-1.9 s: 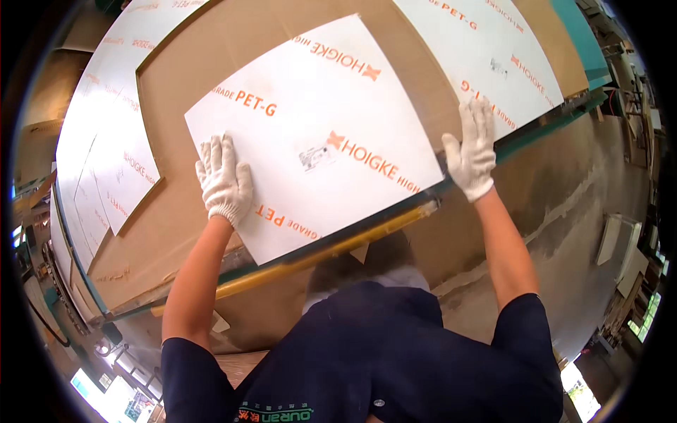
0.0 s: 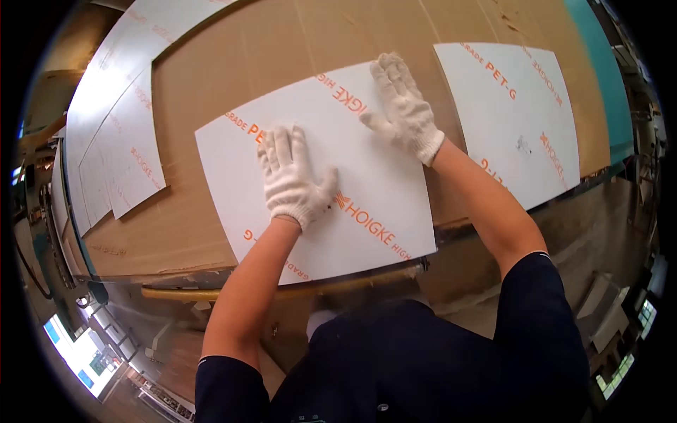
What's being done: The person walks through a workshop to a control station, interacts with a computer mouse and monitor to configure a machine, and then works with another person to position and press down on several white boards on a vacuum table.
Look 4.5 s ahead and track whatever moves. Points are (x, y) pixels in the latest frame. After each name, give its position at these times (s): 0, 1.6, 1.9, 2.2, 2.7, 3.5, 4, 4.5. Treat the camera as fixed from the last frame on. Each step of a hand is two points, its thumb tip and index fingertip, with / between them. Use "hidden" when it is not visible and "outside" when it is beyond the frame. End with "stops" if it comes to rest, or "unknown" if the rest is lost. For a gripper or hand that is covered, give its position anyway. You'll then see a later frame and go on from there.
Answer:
white board with orange lettering: (323, 174) (390, 156) (513, 134) (514, 129) (527, 122) stops
white board with orange lettering: (130, 148) (130, 148) (130, 148) (130, 148) (130, 148) (146, 158) (198, 211) (199, 210)
left hand: (328, 163)/(294, 122) (263, 202)/(279, 192) (438, 147)/(433, 158) (467, 152)/(454, 162) (192, 223)/(185, 218) (141, 216)/(136, 212) (227, 267)/(206, 235) (213, 203)/(189, 175)
right hand: (376, 117)/(386, 70) (501, 220)/(496, 213) (549, 194)/(545, 184) (558, 185)/(549, 179) (439, 152)/(435, 140) (206, 168)/(219, 144) (309, 249)/(308, 226) (282, 246)/(272, 212)

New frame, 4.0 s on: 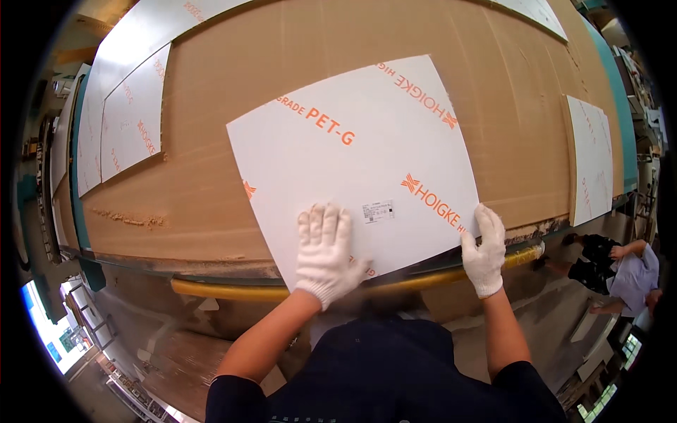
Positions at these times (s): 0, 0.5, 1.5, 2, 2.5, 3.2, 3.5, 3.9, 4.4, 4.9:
white board with orange lettering: (354, 174) (365, 174) (353, 162) (350, 163) (351, 173) (327, 185) (319, 187) (330, 182) (345, 185) (348, 209)
left hand: (370, 254)/(347, 210) (368, 171)/(343, 127) (342, 161)/(310, 115) (340, 162)/(310, 120) (348, 153)/(326, 120) (314, 207)/(286, 166) (315, 205)/(286, 162) (305, 176)/(268, 133) (344, 334)/(322, 294) (294, 188)/(282, 150)
right hand: (471, 231)/(481, 208) (461, 225)/(467, 188) (379, 36)/(387, 5) (351, 108)/(349, 72) (273, 133)/(277, 96) (231, 163)/(226, 128) (237, 148)/(237, 116) (303, 127)/(305, 89) (295, 119)/(302, 81) (435, 224)/(454, 195)

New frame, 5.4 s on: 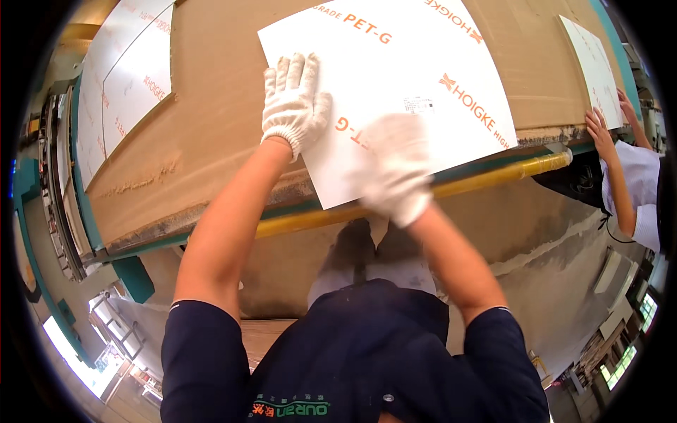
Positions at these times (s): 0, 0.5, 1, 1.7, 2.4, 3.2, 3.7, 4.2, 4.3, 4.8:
white board with orange lettering: (409, 81) (418, 77) (418, 45) (448, 49) (442, 56) (448, 25) stops
white board with orange lettering: (135, 79) (135, 79) (135, 79) (135, 79) (135, 79) (161, 68) (156, 75) (212, 123) (220, 134) (243, 137)
right hand: (358, 172)/(372, 132) (407, 163)/(422, 110) (478, 115)/(471, 67) (503, 223)/(502, 180) (515, 116)/(515, 92) (223, 101)/(225, 73) (190, 84)/(205, 75) (327, 170)/(341, 152) (345, 184)/(358, 159) (286, 144)/(280, 93)

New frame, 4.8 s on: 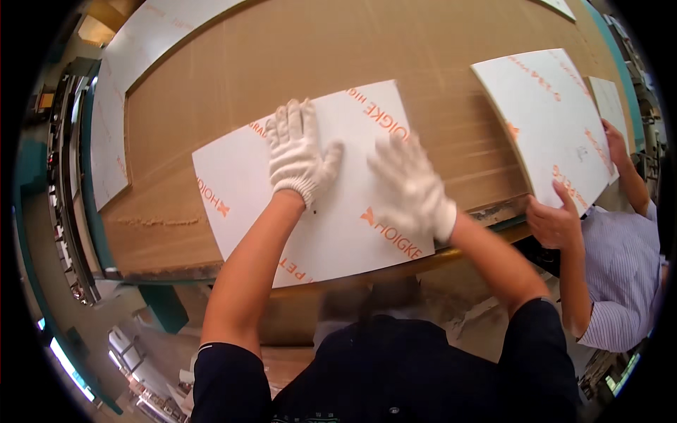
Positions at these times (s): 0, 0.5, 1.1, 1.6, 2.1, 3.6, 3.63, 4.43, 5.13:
left hand: (334, 141)/(303, 102) (326, 147)/(299, 107) (299, 143)/(269, 113) (398, 110)/(375, 71) (324, 135)/(299, 101) (236, 162)/(205, 128) (257, 198)/(227, 155) (279, 310)/(268, 285) (253, 188)/(241, 157)
right hand: (378, 206)/(375, 153) (392, 267)/(387, 221) (391, 183)/(408, 137) (391, 178)/(407, 134) (339, 46)/(349, 13) (250, 156)/(244, 121) (253, 156)/(247, 121) (250, 150)/(241, 117) (273, 268)/(275, 229)

